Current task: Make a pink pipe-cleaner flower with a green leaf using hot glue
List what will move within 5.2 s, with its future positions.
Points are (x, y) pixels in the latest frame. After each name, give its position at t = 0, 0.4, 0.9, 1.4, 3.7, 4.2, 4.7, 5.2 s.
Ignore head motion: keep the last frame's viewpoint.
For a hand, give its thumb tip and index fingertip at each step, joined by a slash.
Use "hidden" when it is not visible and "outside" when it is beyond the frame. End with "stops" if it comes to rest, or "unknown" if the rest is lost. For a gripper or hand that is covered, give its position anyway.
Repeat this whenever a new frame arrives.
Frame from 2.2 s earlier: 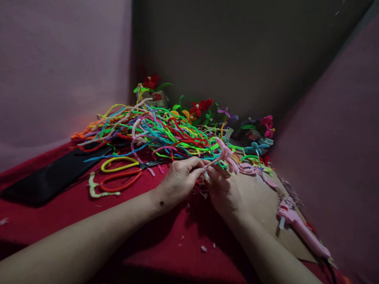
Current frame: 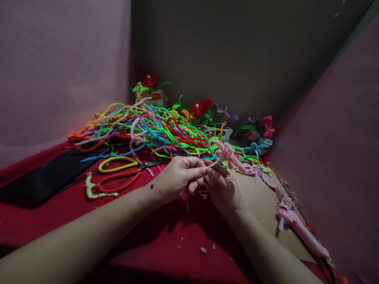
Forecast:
pink pipe-cleaner flower: (225, 154) (229, 157) (227, 157) (224, 154) (229, 160) (228, 157) (228, 155) (231, 159)
left hand: (211, 169)/(206, 178) (210, 172)/(206, 181) (203, 170)/(209, 172) (208, 170)/(205, 176) (201, 169)/(204, 175) (205, 170)/(207, 177) (209, 171)/(205, 178) (205, 174)/(208, 175)

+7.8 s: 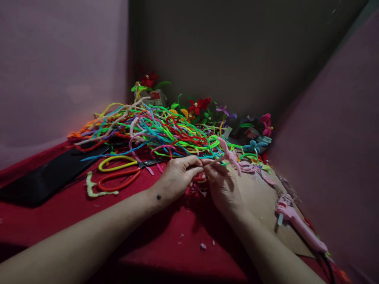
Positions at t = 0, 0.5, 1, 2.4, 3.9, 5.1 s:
pink pipe-cleaner flower: (229, 156) (227, 151) (231, 153) (309, 155) (244, 154) (243, 157)
green pipe-cleaner leaf: hidden hidden hidden (225, 178) (228, 152) (229, 151)
left hand: (204, 169)/(204, 175) (207, 168)/(202, 177) (209, 169)/(205, 181) (218, 187)/(212, 192) (228, 172)/(219, 174) (221, 175)/(221, 179)
right hand: (206, 167)/(204, 163) (208, 167)/(204, 161) (208, 168)/(206, 165) (273, 156)/(271, 154) (230, 170)/(222, 172) (227, 172)/(219, 170)

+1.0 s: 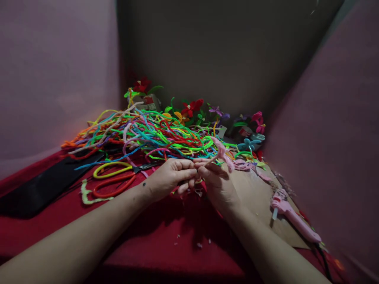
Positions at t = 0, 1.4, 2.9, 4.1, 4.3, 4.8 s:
pink pipe-cleaner flower: (221, 152) (294, 150) (234, 152) (234, 156) (234, 155) (232, 151)
green pipe-cleaner leaf: hidden (219, 177) (219, 152) (220, 151) (218, 151) (221, 161)
left hand: (201, 170)/(198, 181) (212, 187)/(207, 192) (219, 171)/(212, 174) (214, 175)/(215, 178) (213, 174)/(213, 177) (217, 173)/(212, 176)
right hand: (200, 169)/(198, 166) (261, 153)/(259, 152) (221, 170)/(214, 172) (219, 171)/(211, 169) (218, 171)/(212, 174) (217, 172)/(210, 163)

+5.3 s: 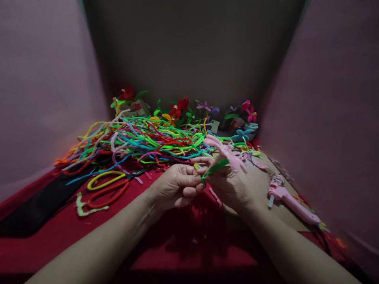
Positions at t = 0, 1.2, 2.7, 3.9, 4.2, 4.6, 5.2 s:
pink pipe-cleaner flower: (225, 153) (226, 151) (223, 151) (228, 153) (229, 152) (227, 153) (220, 146)
green pipe-cleaner leaf: (217, 166) (234, 167) (205, 150) (211, 163) (219, 163) (217, 165) (228, 163)
left hand: (203, 178)/(203, 186) (205, 174)/(201, 186) (204, 177)/(201, 188) (204, 177)/(206, 179) (206, 177)/(203, 187) (198, 173)/(204, 169) (202, 171)/(197, 177)
right hand: (204, 178)/(203, 160) (205, 166)/(202, 165) (203, 174)/(203, 172) (206, 177)/(198, 164) (206, 174)/(204, 162) (203, 169)/(204, 165) (201, 171)/(197, 169)

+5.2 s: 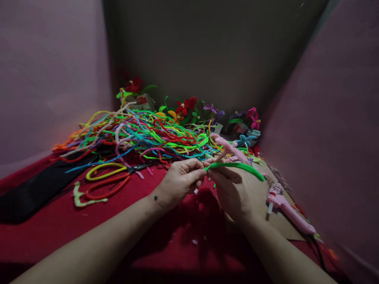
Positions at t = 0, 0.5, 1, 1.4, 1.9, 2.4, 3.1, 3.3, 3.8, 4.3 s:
pink pipe-cleaner flower: (229, 148) (228, 147) (233, 156) (232, 156) (215, 147) (219, 152) (226, 160) (227, 151) (227, 150) (229, 149)
green pipe-cleaner leaf: (237, 166) (231, 159) (219, 160) (218, 156) (193, 142) (197, 143) (210, 152) (214, 148) (215, 147) (216, 154)
left hand: (209, 171)/(203, 177) (212, 175)/(210, 180) (205, 175)/(209, 175) (205, 173)/(206, 179) (201, 165)/(199, 170) (204, 171)/(201, 177) (205, 178)/(200, 183) (207, 174)/(203, 180) (208, 170)/(203, 176) (208, 170)/(202, 178)
right hand: (208, 171)/(205, 168) (210, 173)/(207, 166) (208, 171)/(205, 165) (209, 171)/(207, 167) (201, 163)/(197, 159) (206, 170)/(206, 174) unknown

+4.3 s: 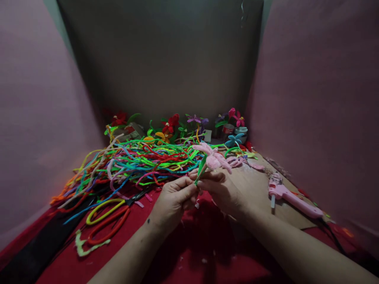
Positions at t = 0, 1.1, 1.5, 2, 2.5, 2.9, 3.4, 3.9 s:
green pipe-cleaner leaf: (202, 166) (205, 171) (202, 172) (221, 169) (218, 171) (207, 165) (199, 162) (199, 158)

